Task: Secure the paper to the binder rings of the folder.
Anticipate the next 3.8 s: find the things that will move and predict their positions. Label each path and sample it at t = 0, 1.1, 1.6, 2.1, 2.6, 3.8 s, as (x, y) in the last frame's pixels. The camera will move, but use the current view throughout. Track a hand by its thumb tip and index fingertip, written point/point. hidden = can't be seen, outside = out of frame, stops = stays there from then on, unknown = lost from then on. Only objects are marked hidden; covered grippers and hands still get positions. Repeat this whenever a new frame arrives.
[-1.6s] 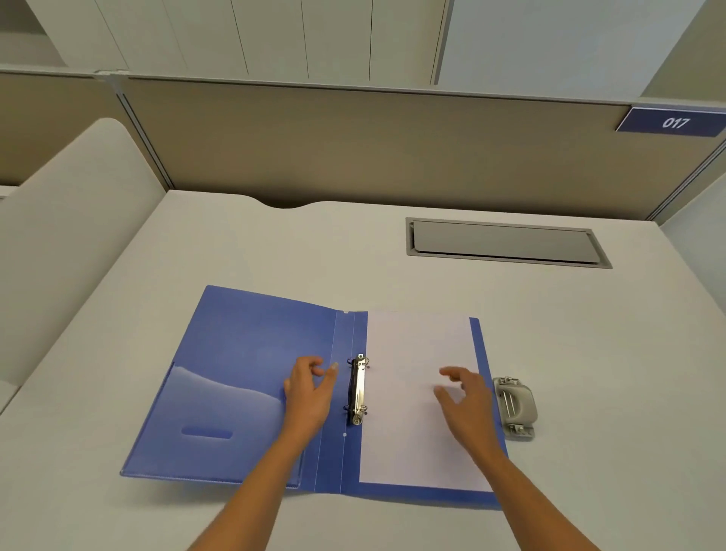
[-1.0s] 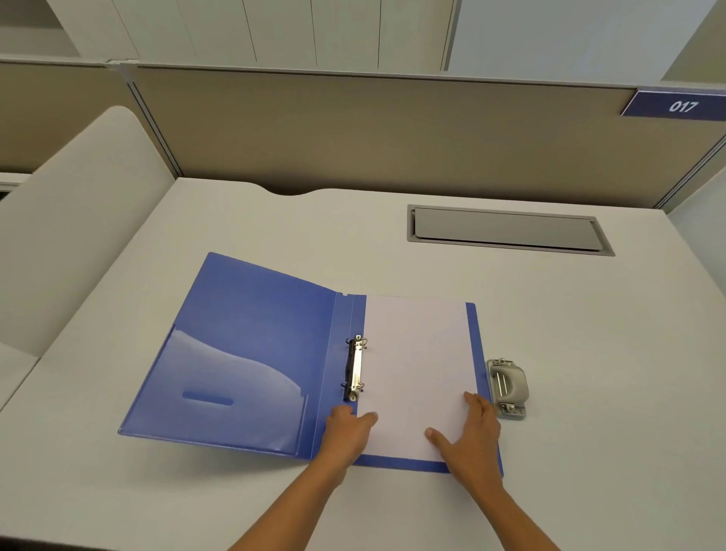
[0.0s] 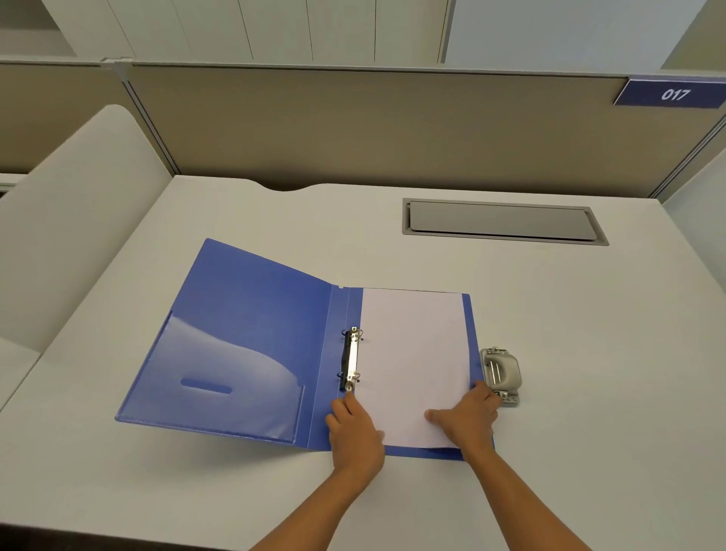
white punched paper sheet: (415, 365) (410, 361) (416, 368) (429, 353) (407, 334) (402, 332)
left hand: (380, 422)/(347, 389) (381, 423)/(350, 391) (369, 391)/(336, 369) (361, 381)/(337, 338) stops
right hand: (425, 413)/(476, 386) (422, 360)/(418, 359) (458, 369)/(467, 360) (474, 351)/(473, 352) (450, 317)/(449, 324) (442, 311)/(440, 321)

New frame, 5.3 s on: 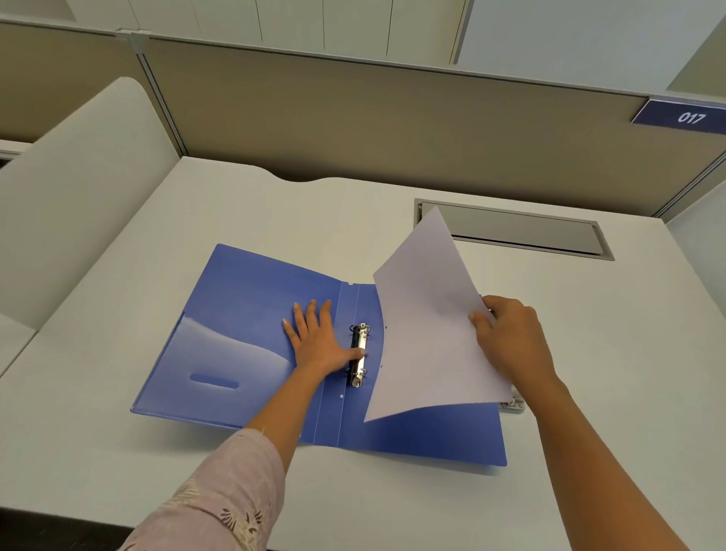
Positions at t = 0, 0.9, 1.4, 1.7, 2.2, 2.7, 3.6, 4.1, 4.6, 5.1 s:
white punched paper sheet: (433, 325) (414, 328) (411, 329) (404, 329) (406, 330) (406, 328) (416, 338) (407, 331) (408, 331) (418, 332)
left hand: (367, 348)/(326, 299) (365, 350)/(322, 297) (366, 350)/(323, 297) (367, 349)/(327, 297) (365, 348)/(348, 307) (362, 328)/(364, 344) (374, 332)/(367, 339) (365, 329)/(364, 339) (370, 328)/(364, 340) (349, 354)/(346, 349)
right hand: (478, 312)/(469, 311) (453, 311)/(447, 313) (454, 310)/(452, 324) (447, 307)/(444, 323) (449, 306)/(443, 321) (448, 308)/(446, 321) (453, 309)/(447, 309) (443, 306)/(437, 300) (444, 305)/(439, 299) (452, 306)/(447, 300)

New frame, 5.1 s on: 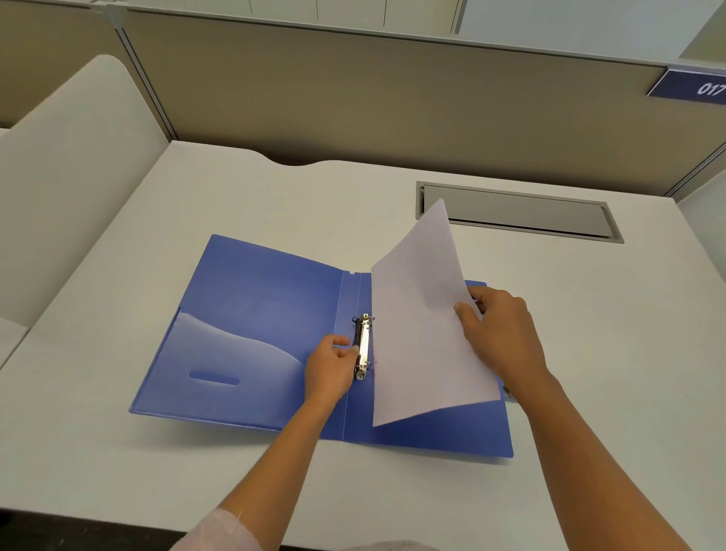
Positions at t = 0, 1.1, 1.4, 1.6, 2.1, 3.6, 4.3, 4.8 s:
white punched paper sheet: (424, 325) (418, 332) (417, 332) (417, 331) (420, 332) (425, 330) (433, 354) (429, 355)
left hand: (352, 347)/(349, 341) (371, 368)/(373, 376) (370, 370)/(373, 376) (370, 370)/(373, 375) (377, 373)/(380, 375) (388, 378)/(389, 385) (378, 374)/(369, 405) (384, 383)/(367, 407)
right hand: (460, 299)/(455, 291) (451, 303)/(449, 300) (452, 304)/(450, 297) (454, 304)/(450, 296) (453, 304)/(450, 296) (461, 302)/(448, 290) (478, 351)/(484, 346) (475, 361)/(490, 336)

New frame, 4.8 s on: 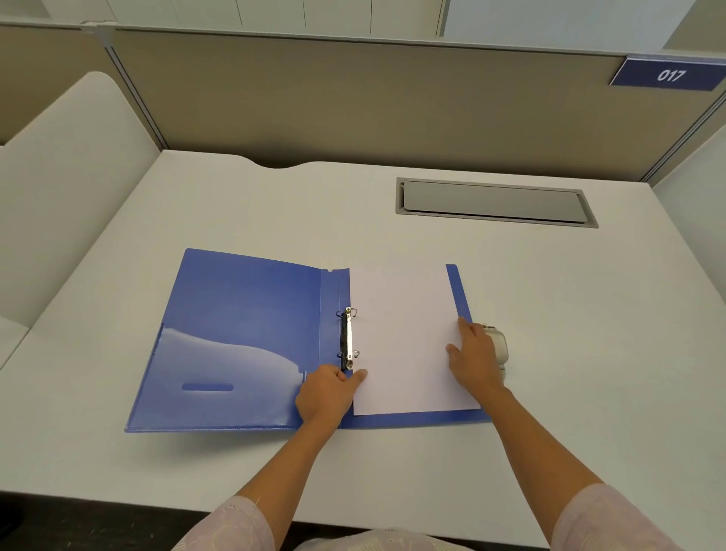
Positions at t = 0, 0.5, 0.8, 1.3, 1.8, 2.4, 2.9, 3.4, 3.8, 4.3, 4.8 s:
left hand: (362, 365)/(345, 388) (353, 362)/(336, 383) (343, 365)/(331, 378) (331, 324)/(327, 325) (334, 313)/(340, 312) (335, 313)/(342, 311) (335, 313)/(341, 312) (340, 310)/(343, 311) (344, 310)/(344, 312) (344, 310)/(344, 311) (342, 334)/(334, 329)
right hand: (450, 343)/(465, 319) (450, 341)/(454, 324) (445, 345)/(450, 327) (399, 306)/(396, 295) (360, 308)/(355, 310) (358, 309)/(353, 312) (357, 311)/(355, 314) (353, 311)/(352, 312) (349, 309)/(351, 312) (350, 307)/(350, 312) (375, 340)/(375, 319)

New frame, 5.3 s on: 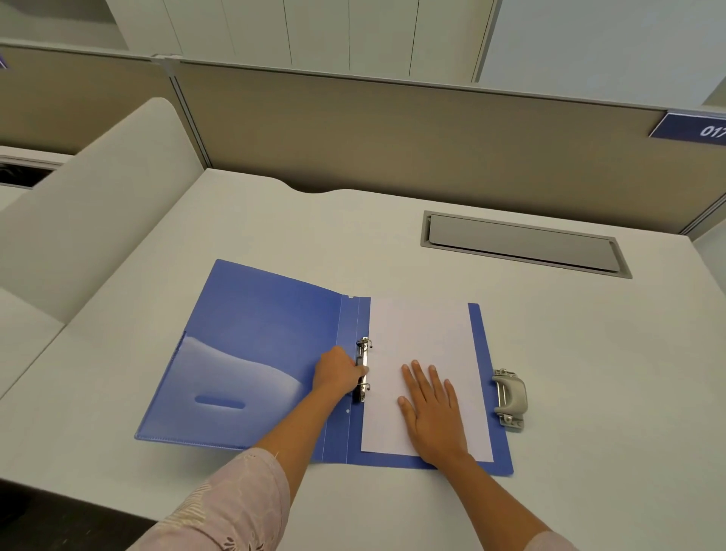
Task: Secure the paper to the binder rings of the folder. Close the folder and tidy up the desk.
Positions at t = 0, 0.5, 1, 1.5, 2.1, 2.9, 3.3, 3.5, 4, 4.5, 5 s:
white punched paper sheet: (423, 377) (423, 377) (423, 377) (423, 377) (423, 377) (423, 377) (406, 373) (406, 372) (405, 361) (328, 337) (289, 340)
left hand: (365, 369)/(351, 376) (360, 369)/(348, 372) (362, 368)/(356, 368) (363, 365)/(355, 367) (383, 372)/(382, 358) (397, 417)/(396, 373) (438, 467)/(430, 407) (430, 449)/(425, 405) (414, 356)/(414, 378) (298, 333)/(292, 347) (236, 333)/(224, 343)
right hand: (405, 396)/(408, 364) (404, 396)/(407, 363) (403, 398)/(408, 363) (404, 398)/(409, 364) (430, 400)/(462, 370) (413, 426)/(461, 398) (419, 428)/(463, 392) (429, 432)/(457, 393) (434, 375)/(404, 374) (414, 426)/(436, 391) (413, 423)/(447, 388)

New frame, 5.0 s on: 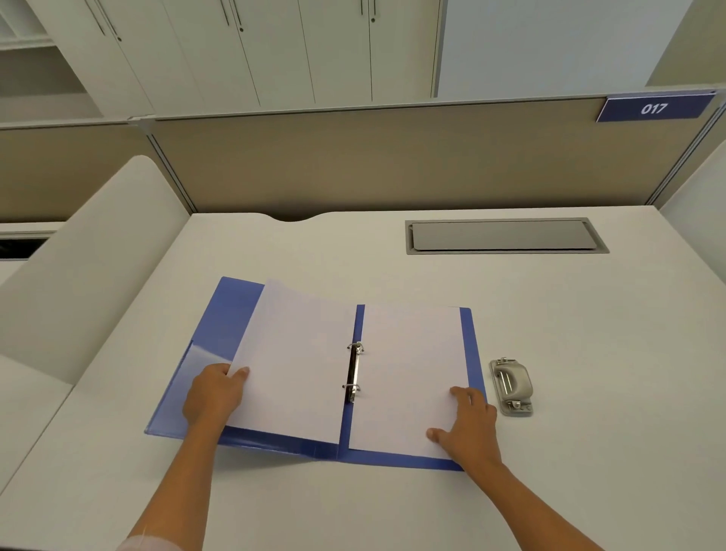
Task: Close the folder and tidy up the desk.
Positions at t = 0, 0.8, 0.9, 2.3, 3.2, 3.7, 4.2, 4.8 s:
white punched paper sheet: (411, 378) (411, 378) (411, 378) (410, 373) (402, 370) (404, 371) (334, 357) (295, 366)
white punched paper sheet: hidden hidden hidden hidden hidden (454, 419) (418, 378) (411, 378)
left hand: (243, 365)/(232, 377) (455, 456)/(452, 413) (459, 458)/(452, 410) (443, 414)/(437, 416) (451, 410)/(447, 412) (433, 405)/(433, 410) (277, 368)/(279, 375) (227, 389)/(220, 387)
right hand: (426, 424)/(453, 385) (472, 406)/(475, 384) (475, 405)/(478, 384) (473, 398)/(479, 389) (446, 400)/(443, 390) (449, 391)/(446, 393) (453, 402)/(463, 419) (451, 397)/(464, 420)

